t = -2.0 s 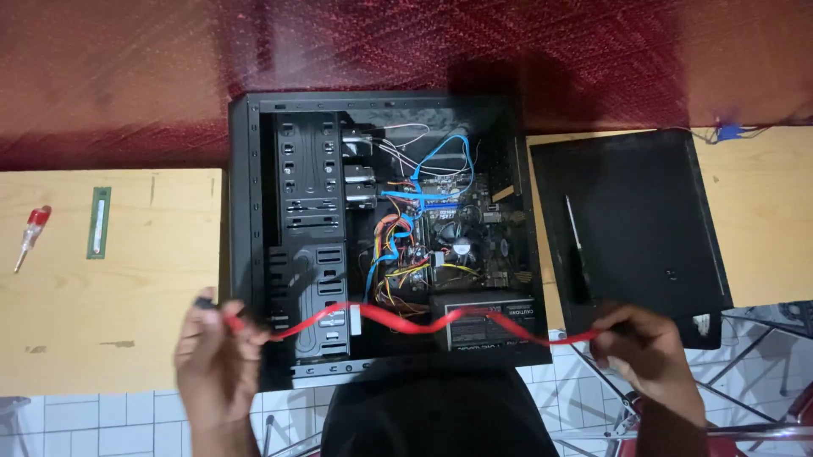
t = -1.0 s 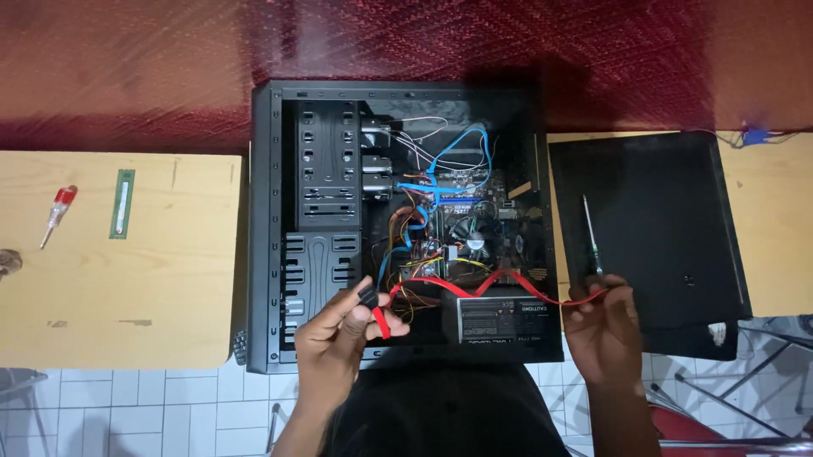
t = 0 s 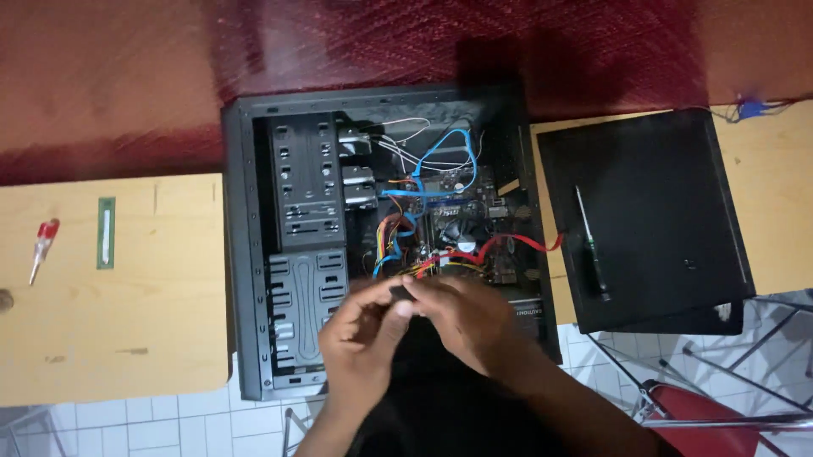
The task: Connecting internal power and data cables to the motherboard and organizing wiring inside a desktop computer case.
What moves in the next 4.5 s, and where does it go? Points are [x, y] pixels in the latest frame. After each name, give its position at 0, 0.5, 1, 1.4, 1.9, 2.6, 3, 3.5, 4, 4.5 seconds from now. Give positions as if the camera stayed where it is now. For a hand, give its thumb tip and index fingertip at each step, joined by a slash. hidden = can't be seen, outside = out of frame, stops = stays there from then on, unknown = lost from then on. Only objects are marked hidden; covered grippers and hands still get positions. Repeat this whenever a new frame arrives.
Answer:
red SATA data cable: [480, 254] [490, 249] [494, 247] [498, 238] [498, 238] [437, 202] [440, 204] [507, 157] [512, 143] [517, 130]
left hand: [405, 309]/[398, 284] [385, 166]/[311, 121] [383, 159]/[312, 117] [385, 158]/[313, 117] [385, 160]/[314, 117] [381, 158]/[311, 119] [382, 155]/[312, 117] [381, 158]/[308, 120] [380, 157]/[310, 119] [381, 164]/[312, 121]
right hand: [411, 315]/[412, 285] [397, 175]/[393, 178] [391, 178]/[385, 179] [393, 172]/[390, 170] [391, 176]/[389, 180] [423, 134]/[410, 137] [436, 123]/[424, 124] [484, 86]/[491, 72] unknown

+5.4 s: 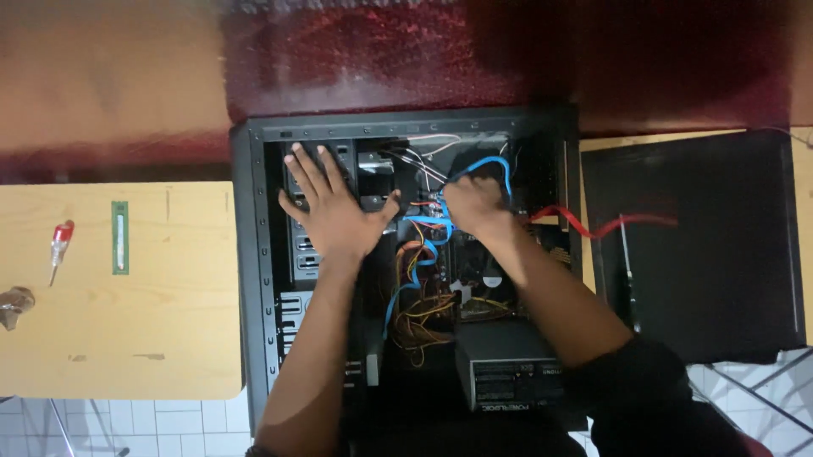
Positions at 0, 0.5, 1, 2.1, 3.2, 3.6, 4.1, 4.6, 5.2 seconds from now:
red SATA data cable: [565, 216] [559, 225] [514, 242] [535, 181] [534, 180] [533, 180] [530, 180] [506, 127] [472, 212]
blue SATA data cable: [489, 168] [489, 168] [489, 168] [489, 168] [489, 168] [489, 168] [489, 168] [486, 186] [464, 240]
left hand: [399, 195]/[321, 147] [397, 195]/[322, 148] [398, 195]/[322, 148] [387, 196]/[329, 150] [383, 203]/[331, 151] [384, 202]/[332, 151] [387, 203]/[337, 150] [496, 253]/[514, 224] [456, 293]/[466, 271]
right hand: [452, 208]/[458, 207] [446, 217]/[451, 222] [493, 214]/[481, 205] [424, 207]/[417, 207] [412, 210]/[412, 205] [402, 198]/[396, 194] [609, 184]/[626, 152] [625, 152]/[627, 144] [602, 220]/[601, 216]

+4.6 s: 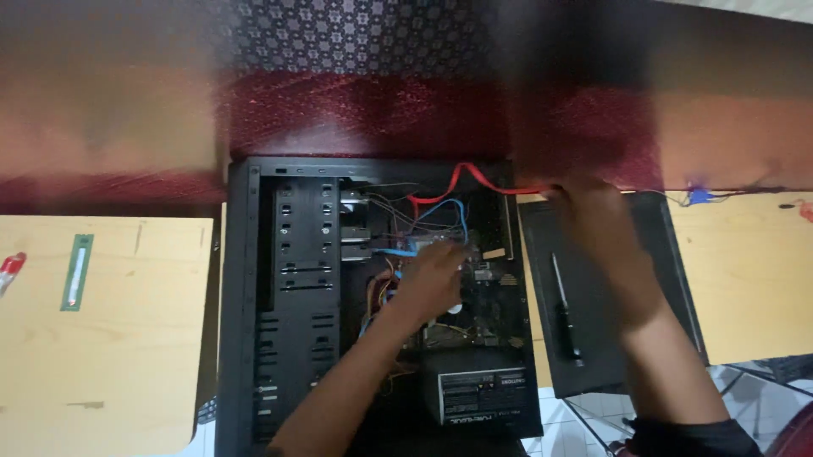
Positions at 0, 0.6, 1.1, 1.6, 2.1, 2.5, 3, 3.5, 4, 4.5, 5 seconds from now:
red SATA data cable: [460, 170] [435, 239] [403, 245] [405, 246] [401, 244] [402, 243] [405, 252] [402, 247] [404, 248] [405, 244] [414, 230]
blue SATA data cable: [445, 222] [427, 269] [415, 261] stops
left hand: [455, 275]/[469, 249] [423, 312]/[431, 293] [424, 290]/[412, 270] [418, 289]/[431, 270] [414, 285]/[426, 272] [415, 288]/[426, 272] [419, 308]/[435, 287] [418, 303]/[435, 287] [416, 306]/[436, 288] [426, 319]/[439, 282] [421, 326]/[434, 280]
right hand: [545, 188]/[546, 184] [536, 242]/[535, 240] [445, 277]/[458, 271] [443, 285]/[446, 279] [425, 298]/[428, 305] [426, 301]/[434, 298] [439, 239]/[445, 230] [437, 253]/[449, 239] [441, 242]/[448, 230] [424, 246]/[426, 241] [426, 243]/[430, 247]

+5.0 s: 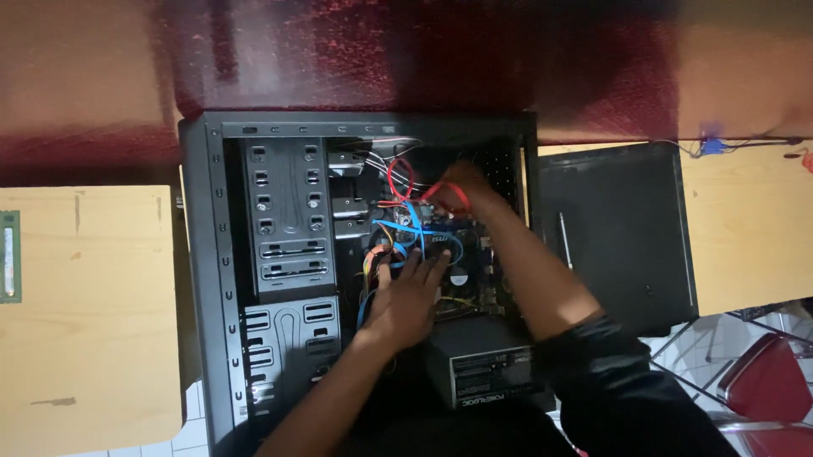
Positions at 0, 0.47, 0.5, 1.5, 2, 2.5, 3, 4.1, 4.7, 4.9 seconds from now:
left hand: [432, 303]/[446, 253] [429, 303]/[443, 255] [429, 304]/[443, 255] [430, 300]/[442, 251] [434, 299]/[441, 253] [431, 298]/[442, 256] [431, 298]/[442, 255] [428, 299]/[447, 256] [279, 343]/[199, 313] [253, 351]/[203, 315]
right hand: [430, 206]/[435, 210] [419, 195]/[428, 201] [418, 193]/[429, 200] [415, 193]/[426, 198] [427, 197]/[425, 195] [413, 206]/[415, 196] [407, 210]/[406, 197] [453, 212]/[453, 203] [529, 324]/[528, 300] [532, 325]/[535, 297]

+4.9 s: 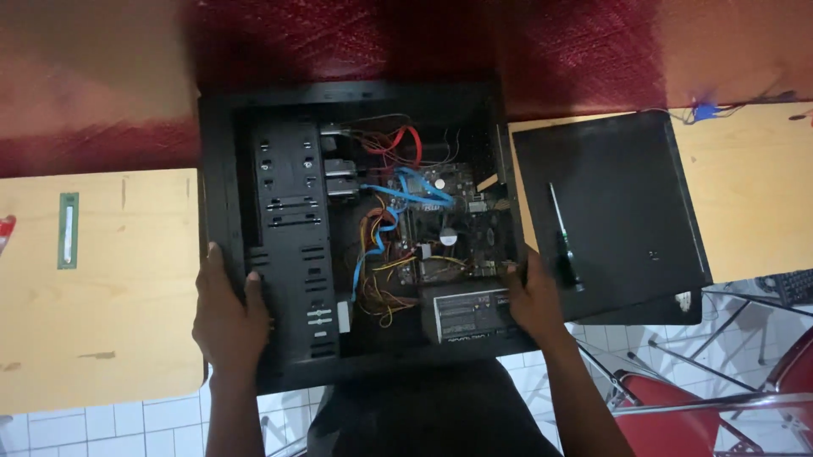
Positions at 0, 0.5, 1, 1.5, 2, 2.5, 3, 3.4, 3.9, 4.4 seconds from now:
right hand: [510, 264]/[517, 244] [514, 271]/[517, 246] [513, 273]/[516, 248] [500, 251]/[525, 247] [500, 248]/[527, 240] [502, 246]/[525, 248] [499, 248]/[523, 245] [500, 253]/[529, 237] [485, 378]/[459, 293] [479, 368]/[456, 293]

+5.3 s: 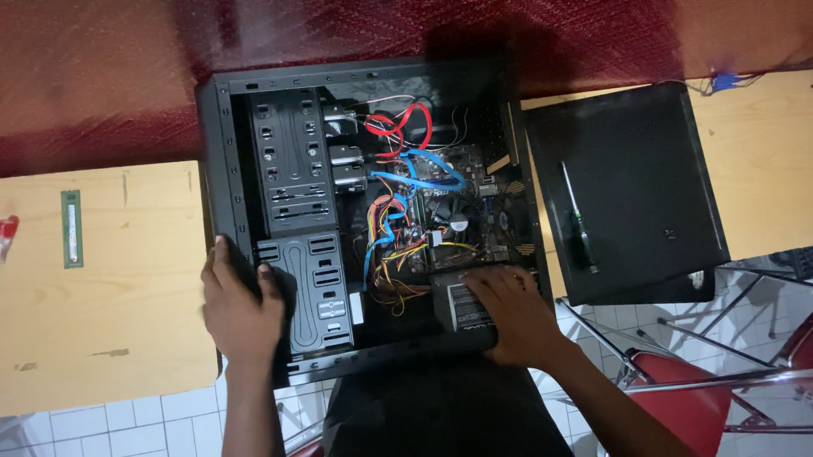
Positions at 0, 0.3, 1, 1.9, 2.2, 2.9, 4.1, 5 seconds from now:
white power connector with yellow and black wires: [436, 237] [436, 237] [422, 252] [435, 239] stops
bunch of thin white front-panel wires: [389, 113] [389, 113] [389, 113] [389, 113] [389, 113] [376, 126] [388, 116] [436, 74]
left hand: [264, 272]/[224, 240] [423, 263]/[420, 218] [413, 265]/[423, 241] [291, 249]/[281, 220] [299, 245]/[292, 226] stops
right hand: [485, 348]/[462, 277] [483, 345]/[459, 275] [474, 356]/[456, 277] [489, 259]/[481, 224] [428, 134]/[413, 106] [373, 136]/[376, 120] [409, 136]/[406, 128] [485, 75]/[477, 94]

